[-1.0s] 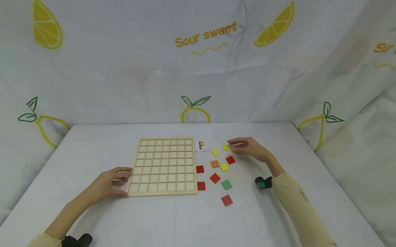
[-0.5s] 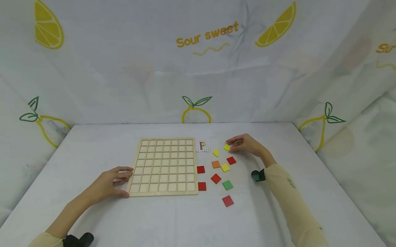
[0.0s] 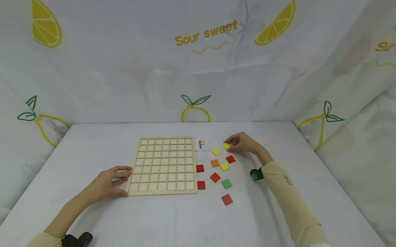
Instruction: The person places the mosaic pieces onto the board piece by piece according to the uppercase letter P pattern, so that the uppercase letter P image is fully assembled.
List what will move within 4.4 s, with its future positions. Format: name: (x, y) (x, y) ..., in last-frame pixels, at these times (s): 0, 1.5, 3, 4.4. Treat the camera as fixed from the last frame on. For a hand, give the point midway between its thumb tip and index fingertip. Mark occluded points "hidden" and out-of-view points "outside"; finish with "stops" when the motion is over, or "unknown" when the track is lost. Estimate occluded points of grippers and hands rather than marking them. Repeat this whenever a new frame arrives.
yellow trapezoid tile: (226, 146) (211, 146) (179, 144) (173, 147)
right hand: (231, 147) (216, 146) (183, 145) (179, 147)

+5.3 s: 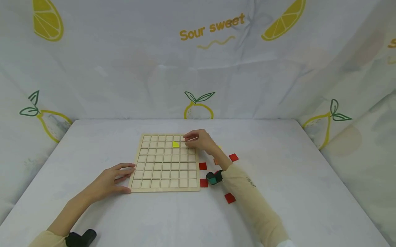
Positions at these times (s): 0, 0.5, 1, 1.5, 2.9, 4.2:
right hand: (189, 141) (211, 141) (231, 145) (232, 153) (215, 158) (217, 156)

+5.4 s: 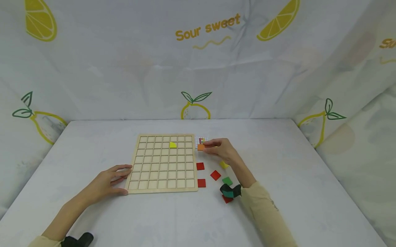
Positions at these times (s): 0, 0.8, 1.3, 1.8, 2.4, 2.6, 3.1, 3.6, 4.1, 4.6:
orange square tile: (201, 148) (189, 146) (184, 145) (179, 145) (173, 144) (171, 144) (170, 144) (168, 145) stops
right hand: (208, 147) (196, 146) (190, 145) (184, 145) (179, 143) (177, 143) (175, 143) (173, 143) stops

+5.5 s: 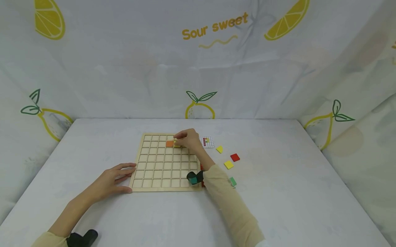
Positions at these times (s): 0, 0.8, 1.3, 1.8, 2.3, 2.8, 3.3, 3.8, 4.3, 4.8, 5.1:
red square tile: (235, 157) (235, 157) (235, 157) (235, 157) (236, 156) (238, 154) (237, 155) (231, 153) (220, 148) (205, 145) (197, 144)
right hand: (179, 141) (217, 141) (240, 146) (244, 154) (243, 157) (245, 155) (243, 156) (238, 153) (227, 147) (212, 144) (204, 143)

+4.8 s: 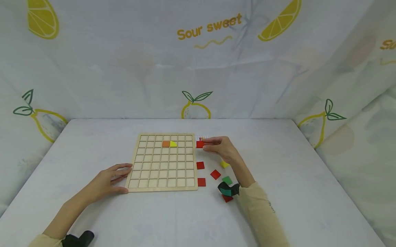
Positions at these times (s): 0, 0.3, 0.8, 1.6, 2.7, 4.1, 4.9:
red square tile: (200, 145) (193, 144) (187, 142) (173, 140) (162, 143) (157, 143) (158, 144)
right hand: (208, 143) (200, 143) (194, 142) (180, 140) (168, 142) (165, 143) (182, 140)

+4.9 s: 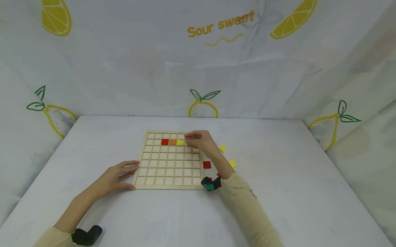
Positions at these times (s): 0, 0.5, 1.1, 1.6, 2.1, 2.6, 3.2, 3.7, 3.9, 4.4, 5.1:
red square tile: (207, 165) (207, 165) (207, 165) (207, 165) (207, 165) (207, 165) (210, 159) (213, 155) (213, 153) (206, 151) (190, 150)
right hand: (190, 139) (204, 143) (216, 150) (220, 158) (217, 163) (213, 166) (215, 161) (219, 155) (218, 154) (213, 151) (195, 151)

